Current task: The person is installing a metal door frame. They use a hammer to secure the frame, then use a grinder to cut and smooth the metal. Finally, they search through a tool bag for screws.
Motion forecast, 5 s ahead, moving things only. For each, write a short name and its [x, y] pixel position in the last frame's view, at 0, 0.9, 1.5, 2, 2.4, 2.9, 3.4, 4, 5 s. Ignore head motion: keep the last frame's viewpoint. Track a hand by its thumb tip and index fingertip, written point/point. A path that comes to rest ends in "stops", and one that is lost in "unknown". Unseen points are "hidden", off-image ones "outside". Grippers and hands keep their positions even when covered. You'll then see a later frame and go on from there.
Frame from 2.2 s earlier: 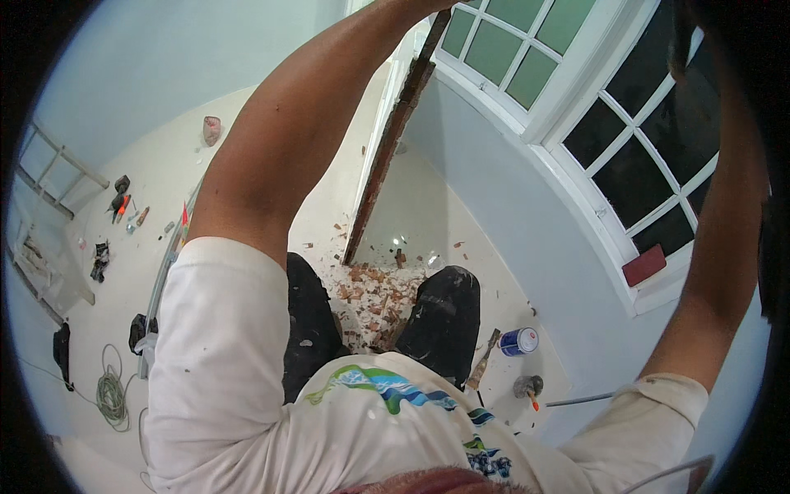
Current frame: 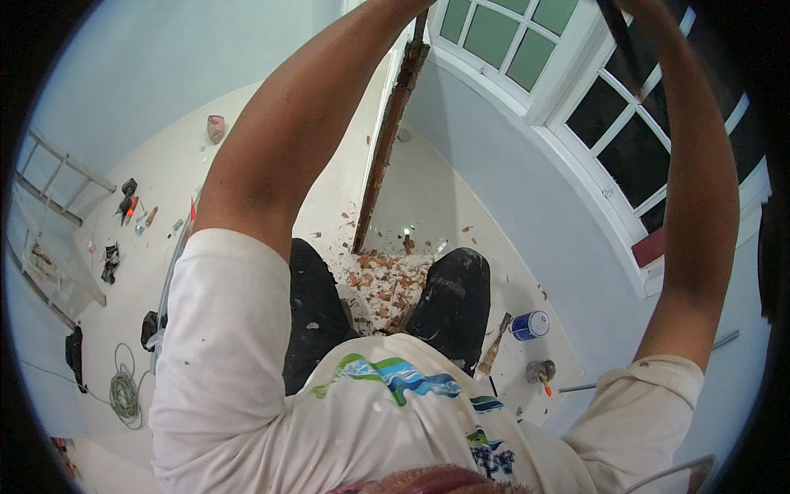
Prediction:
claw hammer with orange and black handle: hidden [473, 275] [483, 266] [648, 140] outside [622, 33] [629, 66] [557, 185] [431, 225]
chisel with dark brown handle: [420, 27] [441, 24] [429, 17] hidden hidden hidden hidden [478, 225] [438, 240]
left hand: outside outside outside outside outside outside outside [471, 252]/[470, 243] [442, 267]/[432, 266]

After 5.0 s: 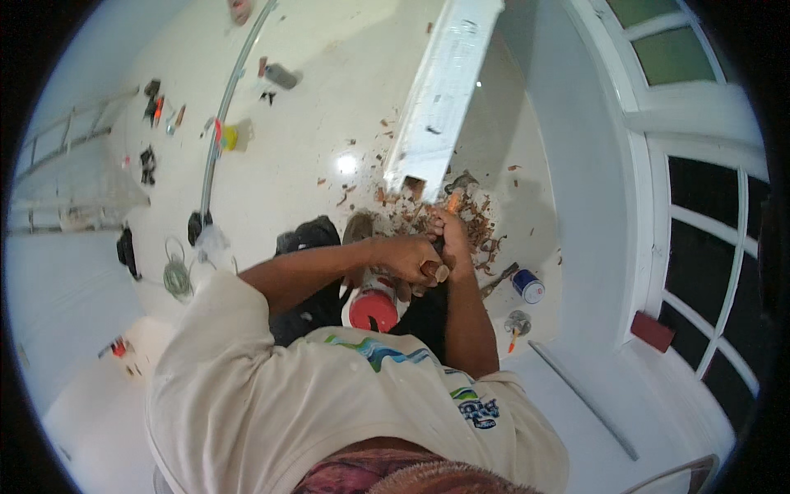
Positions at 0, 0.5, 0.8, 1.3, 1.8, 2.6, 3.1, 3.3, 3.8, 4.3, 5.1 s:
claw hammer with orange and black handle: [452, 207] [478, 212] [469, 227] [454, 250] stops
chisel with dark brown handle: [431, 269] [414, 212] hidden hidden hidden [409, 239] stops
grey metal channel strip: [586, 399] [586, 399] [586, 399] [586, 399] [582, 392] [603, 345] [492, 270] [463, 257] [464, 232] [455, 226] [439, 216]
left hand: [430, 285]/[424, 276] [449, 195]/[446, 180] [411, 207]/[404, 200] [403, 209]/[395, 203] [382, 205]/[377, 195] [388, 198]/[389, 186] [396, 186]/[388, 168] [399, 192]/[392, 183] [397, 168]/[408, 163] stops
right hand: [438, 204]/[437, 213] [463, 216]/[477, 199] [440, 233]/[451, 223] [491, 275]/[494, 274] [575, 368]/[578, 375] [635, 397]/[638, 384] [515, 311]/[504, 293] [482, 277]/[477, 257] [423, 204]/[427, 199] [404, 204]/[408, 198] [400, 198]/[403, 192]

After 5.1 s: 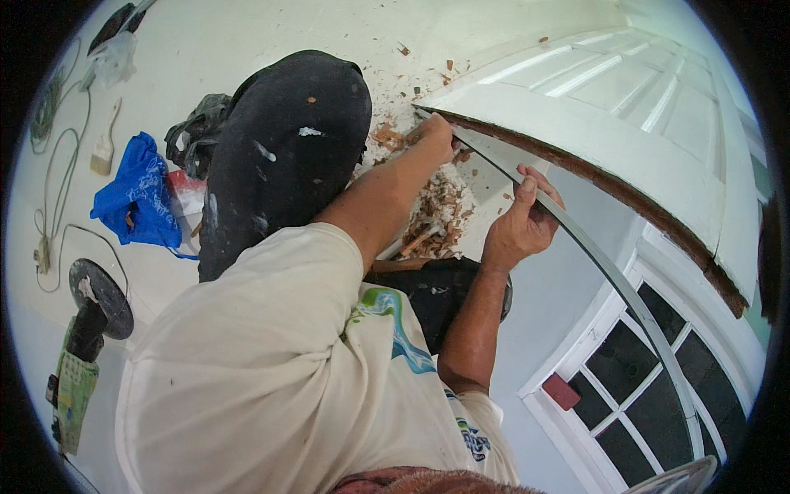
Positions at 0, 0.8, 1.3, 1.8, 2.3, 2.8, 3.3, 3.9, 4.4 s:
grey metal channel strip: [592, 251] [595, 213] [627, 207] [649, 208] [629, 184] [686, 231] [710, 222] [723, 283] [713, 258]
left hand: [438, 117]/[445, 118] [432, 117]/[436, 120] [436, 99]/[448, 102] [455, 93]/[461, 95] [455, 94]/[456, 91] [654, 198]/[691, 112] [684, 232]/[711, 199] [687, 226]/[702, 203] [681, 227]/[705, 198]
right hand: [528, 182]/[534, 178] [530, 157]/[526, 161] [526, 149]/[524, 164] [551, 154]/[579, 154] [554, 152]/[568, 152] [545, 143]/[582, 144] [538, 136]/[578, 139] unknown

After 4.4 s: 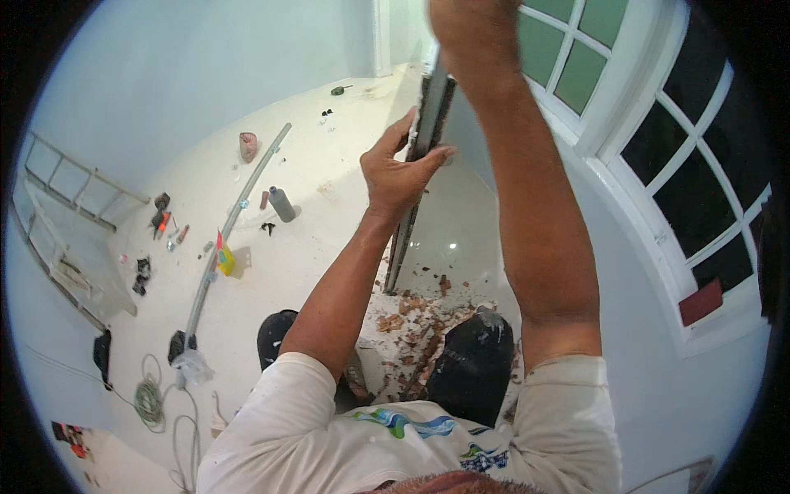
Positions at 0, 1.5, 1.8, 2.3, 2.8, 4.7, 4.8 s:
large chisel with pale mushroomed handle: hidden [505, 395] [522, 341] [447, 244] [460, 145] [454, 259] [449, 254]
grey metal channel strip: [426, 130] [375, 189] [393, 178] [437, 149] [450, 127] [457, 178] [454, 181]
left hand: [446, 149]/[424, 118] [394, 133]/[374, 128] [428, 166]/[388, 134] [447, 164]/[396, 121] [454, 168]/[406, 125] [437, 221]/[405, 201] [435, 219]/[403, 200]
right hand: outside [520, 383]/[523, 377] [519, 353]/[525, 353] [468, 243]/[486, 220] [478, 171]/[506, 163] [457, 231]/[476, 226] [456, 231]/[475, 226]

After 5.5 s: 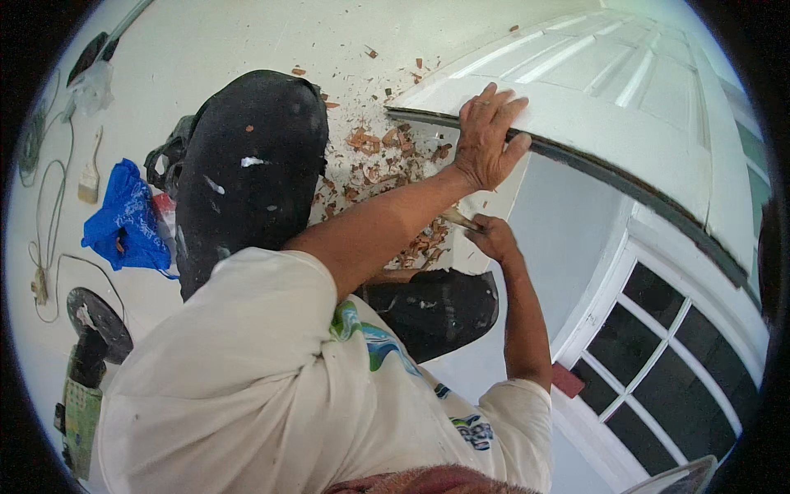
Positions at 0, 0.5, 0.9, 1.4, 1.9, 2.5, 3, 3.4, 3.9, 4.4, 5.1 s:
large chisel with pale mushroomed handle: [464, 221] [413, 152] [402, 132] [400, 127] [410, 128] [455, 191] [463, 156] [472, 150] [536, 227] [581, 217] [660, 252]
grey metal channel strip: [568, 157] [560, 163] [557, 161] [555, 158] [560, 162] [581, 179] [591, 203] [589, 195] [629, 183] [612, 170] [706, 226]
left hand: [528, 139]/[521, 100] [528, 156]/[512, 113] [524, 144]/[512, 113] [521, 142]/[512, 109] [522, 137]/[516, 104] [372, 96]/[390, 97] [426, 103]/[416, 107] [430, 95]/[422, 101] [552, 101]/[547, 63] [534, 91]/[534, 66] [669, 167]/[678, 117]
right hand: [465, 233]/[475, 229] [436, 142]/[439, 139] [420, 147]/[423, 144] [399, 143]/[401, 141] [429, 148]/[429, 147] [457, 211]/[461, 209] [459, 177]/[466, 176] [463, 177]/[461, 178] [545, 219]/[569, 223] [600, 213]/[610, 232] [657, 264]/[657, 271]

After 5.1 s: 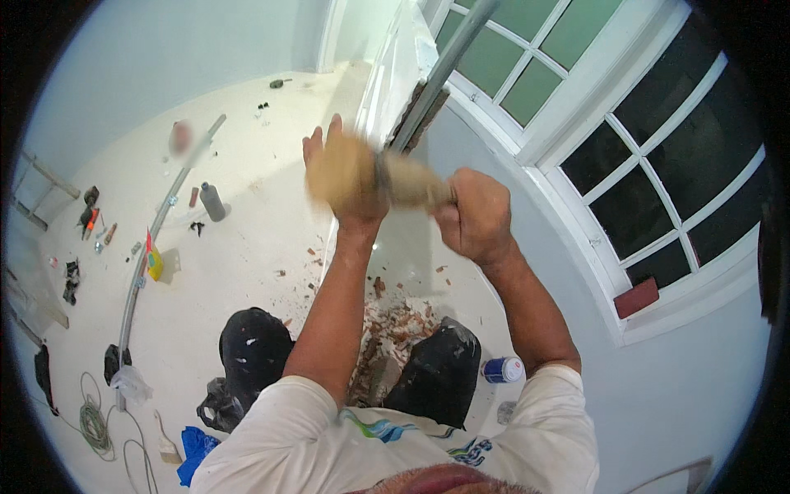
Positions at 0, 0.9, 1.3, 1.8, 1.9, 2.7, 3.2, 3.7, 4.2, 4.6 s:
large chisel with pale mushroomed handle: [420, 188] [437, 248] [415, 253] [353, 252] [343, 289] [368, 325] [371, 227] [410, 246] hidden hidden
grey metal channel strip: [407, 128] [451, 151] [433, 171] [383, 171] [384, 171] [385, 187] stops
left hand: [370, 152]/[349, 122] [386, 168]/[387, 117] [372, 211]/[325, 112] [344, 215]/[303, 113] [343, 214]/[307, 115] [355, 237]/[326, 156] [360, 235]/[316, 174] [362, 237]/[319, 188] [383, 238]/[377, 190] [378, 240]/[376, 191]
right hand: [421, 197]/[451, 189] [439, 272]/[426, 291] [432, 276]/[427, 294] [367, 259]/[377, 260] [366, 282]/[375, 279] [391, 323]/[398, 318] [384, 239]/[402, 231] [421, 268]/[437, 262] [444, 405]/[449, 408] [444, 408]/[448, 413]

